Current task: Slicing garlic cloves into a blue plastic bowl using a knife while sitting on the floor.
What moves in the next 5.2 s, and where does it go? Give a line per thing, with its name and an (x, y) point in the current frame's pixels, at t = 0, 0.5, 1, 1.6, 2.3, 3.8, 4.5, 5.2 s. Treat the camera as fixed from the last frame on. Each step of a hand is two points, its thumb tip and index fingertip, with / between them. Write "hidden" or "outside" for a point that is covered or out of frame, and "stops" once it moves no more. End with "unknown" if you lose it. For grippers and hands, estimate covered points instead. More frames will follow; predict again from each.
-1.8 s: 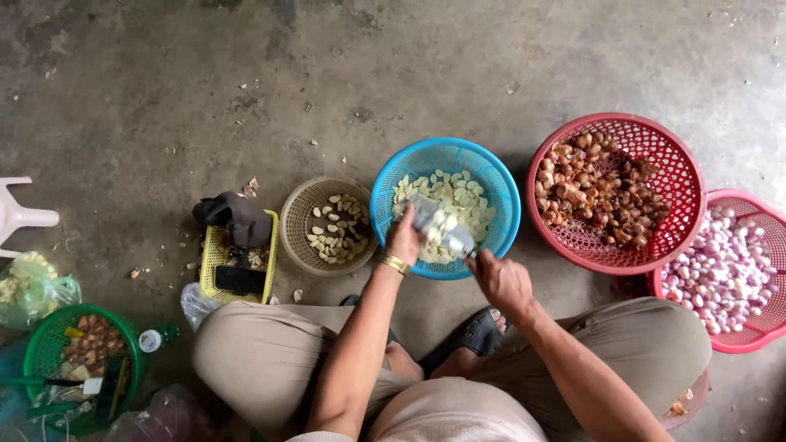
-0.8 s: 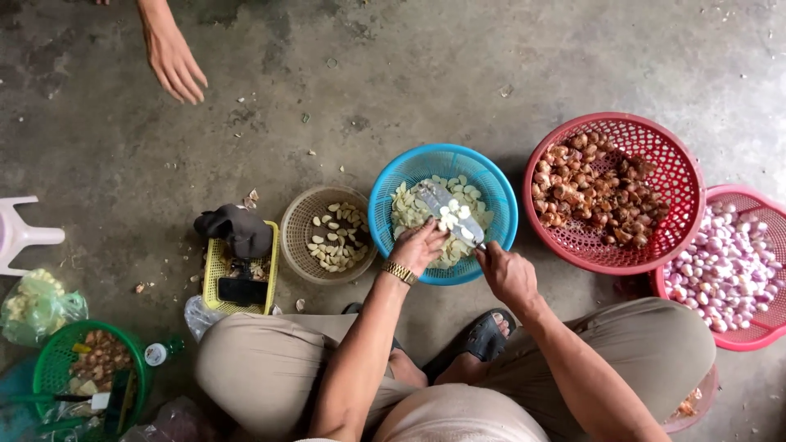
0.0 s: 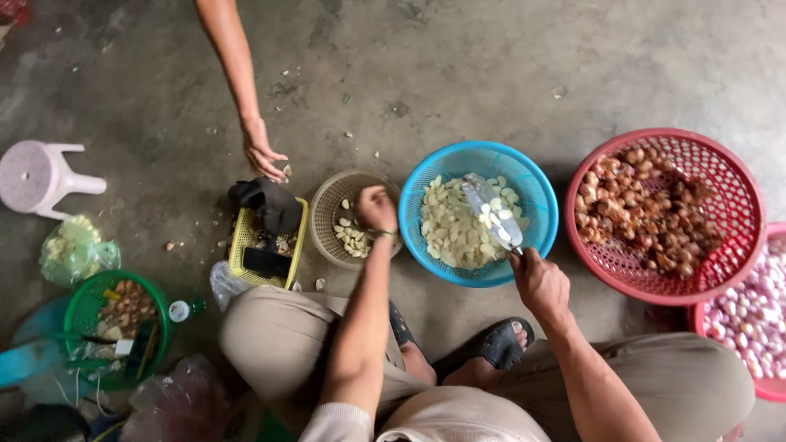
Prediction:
wide-bladed kitchen knife: (496, 217) (492, 223) (487, 225) (481, 224) (487, 214) (484, 231) (496, 215) (488, 218)
peeled garlic clove: hidden hidden hidden (435, 191) (469, 215) hidden hidden hidden
left hand: (381, 191)/(385, 187) (363, 202)/(370, 209) (380, 182)/(386, 189) (433, 188)/(444, 199) (464, 203)/(468, 217) (463, 194)/(468, 198) (390, 188)/(394, 188) (373, 208)/(369, 210)

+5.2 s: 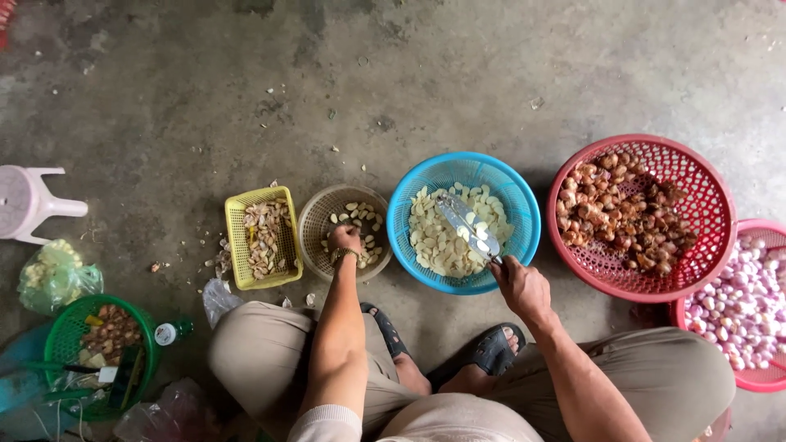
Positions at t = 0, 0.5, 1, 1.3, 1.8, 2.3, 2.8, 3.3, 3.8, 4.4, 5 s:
wide-bladed kitchen knife: (472, 230) (468, 233) (471, 222) (473, 224) (470, 236) (472, 225) (478, 219) (481, 220) (476, 218) (482, 201) (472, 201)
peeled garlic clove: hidden (369, 200) (448, 218) hidden hidden hidden hidden hidden hidden hidden hidden
peeled garlic clove: hidden hidden hidden hidden hidden hidden hidden hidden hidden (409, 176) (446, 196)
left hand: (359, 226)/(355, 228) (369, 198)/(369, 195) (451, 208)/(454, 221) (452, 201)/(454, 216) (455, 201)/(450, 207) (448, 206)/(453, 202) (415, 194)/(417, 205) (391, 84)/(389, 69) (355, 224)/(354, 223) (405, 177)/(412, 176) (442, 191)/(458, 198)
right hand: (492, 266)/(503, 274) (491, 270)/(503, 274) (492, 261)/(504, 265) (491, 264)/(502, 266) (485, 271)/(496, 274) (492, 261)/(503, 268) (498, 261)/(511, 265) (499, 257)/(510, 260) (496, 256)/(505, 257) (498, 245)/(506, 247) (492, 238)/(505, 246)

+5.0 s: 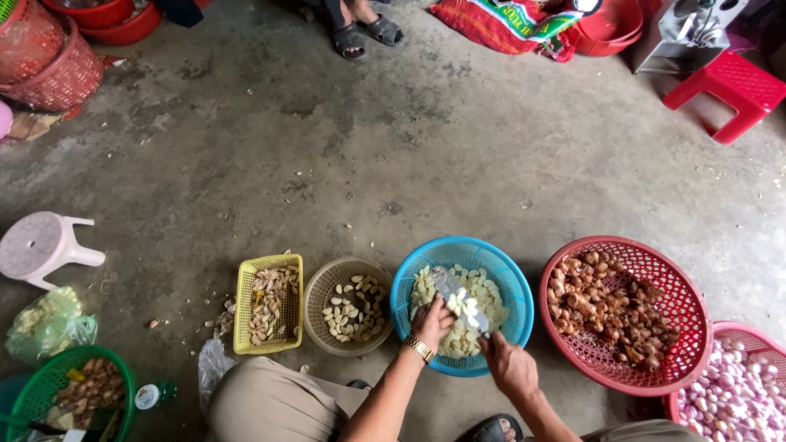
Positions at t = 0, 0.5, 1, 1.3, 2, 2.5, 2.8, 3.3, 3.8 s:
wide-bladed kitchen knife: (464, 306) (456, 319) (464, 311) (461, 316) (472, 316) (469, 313) (468, 309) (467, 303) (469, 310)
peeled garlic clove: hidden hidden hidden hidden hidden hidden hidden (416, 283) (435, 301)
left hand: (439, 294)/(452, 302) (429, 286)/(439, 291) (441, 299)/(450, 302) (441, 299)/(444, 299) (382, 270)/(382, 289) (358, 321)/(357, 320) (354, 318)/(353, 314) (411, 282)/(415, 280) (429, 302)/(426, 296)
right hand: (483, 341)/(495, 351) (480, 359)/(491, 361) (484, 348)/(495, 352) (482, 354)/(494, 360) (490, 352)/(501, 359) (488, 349)/(500, 355) (488, 346)/(499, 354) (485, 345)/(489, 347) (488, 354)/(494, 355)

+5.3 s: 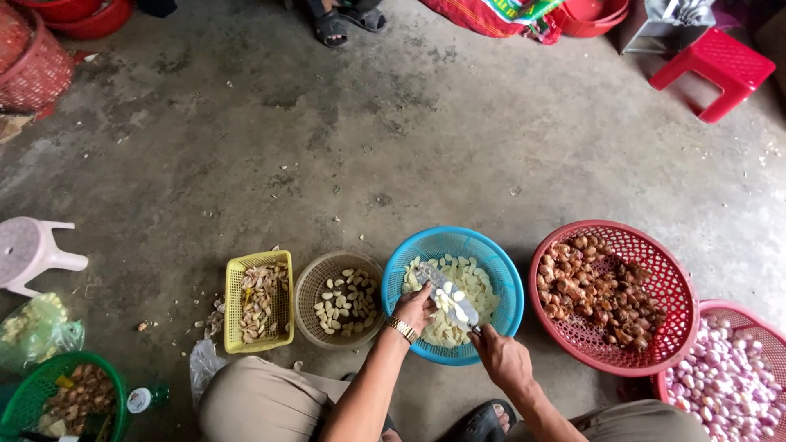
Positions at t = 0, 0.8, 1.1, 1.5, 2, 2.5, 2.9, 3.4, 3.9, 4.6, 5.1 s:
wide-bladed kitchen knife: (452, 300) (460, 295) (450, 305) (459, 299) (462, 308) (462, 304) (460, 312) (460, 319) (451, 327) (455, 322) (454, 319)
peeled garlic clove: hidden hidden hidden hidden hidden hidden (409, 294) (427, 314) (424, 301) hidden hidden
left hand: (430, 285)/(433, 289) (442, 292)/(446, 293) (430, 287)/(430, 286) (441, 305)/(440, 307) (356, 290)/(357, 282) (346, 309)/(347, 307) (410, 289)/(406, 300) (424, 309)/(422, 311) (418, 289)/(427, 302) (432, 294)/(435, 307) (431, 301)/(432, 312)
right hand: (473, 337)/(485, 342) (479, 336)/(492, 344) (471, 340)/(482, 343) (478, 341)/(489, 342) (482, 346)/(492, 347) (483, 341)/(493, 345) (480, 350)/(492, 357) (482, 354)/(493, 356) (473, 362)/(484, 365) (472, 359)/(486, 369) (475, 355)/(488, 363)

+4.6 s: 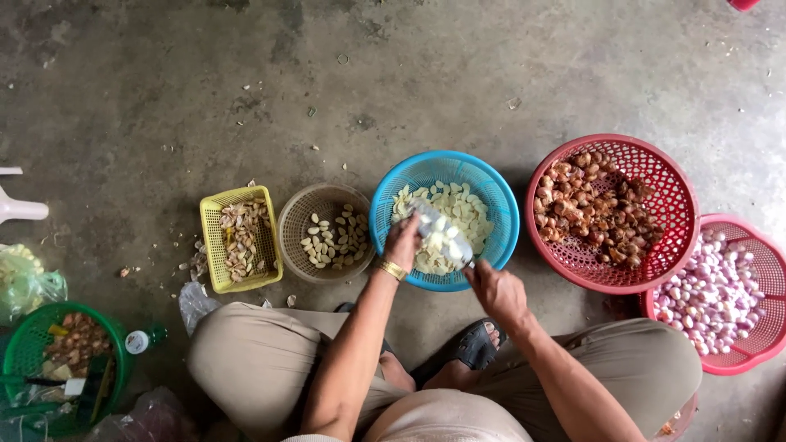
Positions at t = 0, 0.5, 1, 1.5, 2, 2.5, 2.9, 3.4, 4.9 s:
left hand: (422, 209)/(425, 223) (421, 215)/(422, 227) (424, 217)/(418, 218) (423, 213)/(422, 214) (433, 227)/(430, 236) (330, 248)/(329, 249) (328, 223)/(331, 232) (387, 204)/(408, 216) (421, 214)/(418, 225)

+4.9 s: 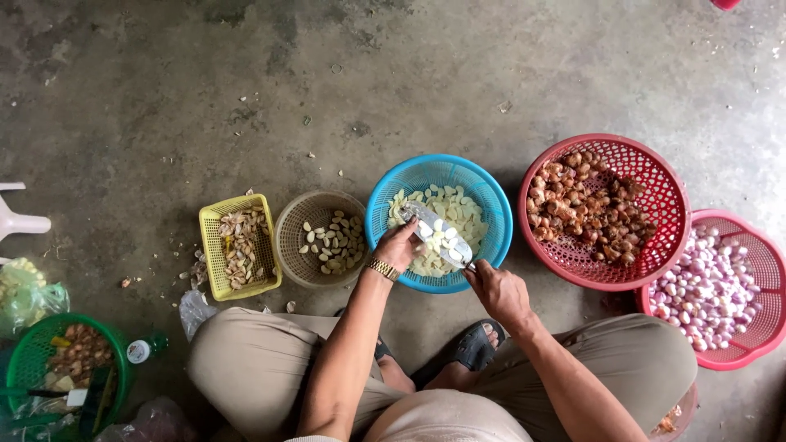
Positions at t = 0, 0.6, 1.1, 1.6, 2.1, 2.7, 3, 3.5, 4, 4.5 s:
wide-bladed kitchen knife: (442, 237) (443, 236) (451, 227) (447, 225) (449, 218) (453, 218) (459, 206) (441, 228) (454, 217) (442, 224)
peeled garlic clove: hidden hidden hidden hidden (350, 133) (436, 102) (404, 201) (400, 189) hidden hidden
left hand: (419, 212)/(417, 223) (416, 212)/(418, 225) (352, 215)/(357, 212) (333, 225)/(335, 230) (350, 133)/(351, 131) (436, 94)/(447, 87) (404, 199)/(408, 203) (394, 191)/(414, 185) (425, 200)/(439, 208) (407, 185)/(420, 206)
right hand: (467, 273)/(480, 276) (467, 273)/(480, 275) (471, 263)/(484, 269) (469, 259)/(482, 266) (470, 254)/(482, 255) (471, 251)/(483, 254) (477, 248)/(485, 249) (468, 263)/(481, 268) (471, 249)/(483, 259) (466, 259)/(477, 267)

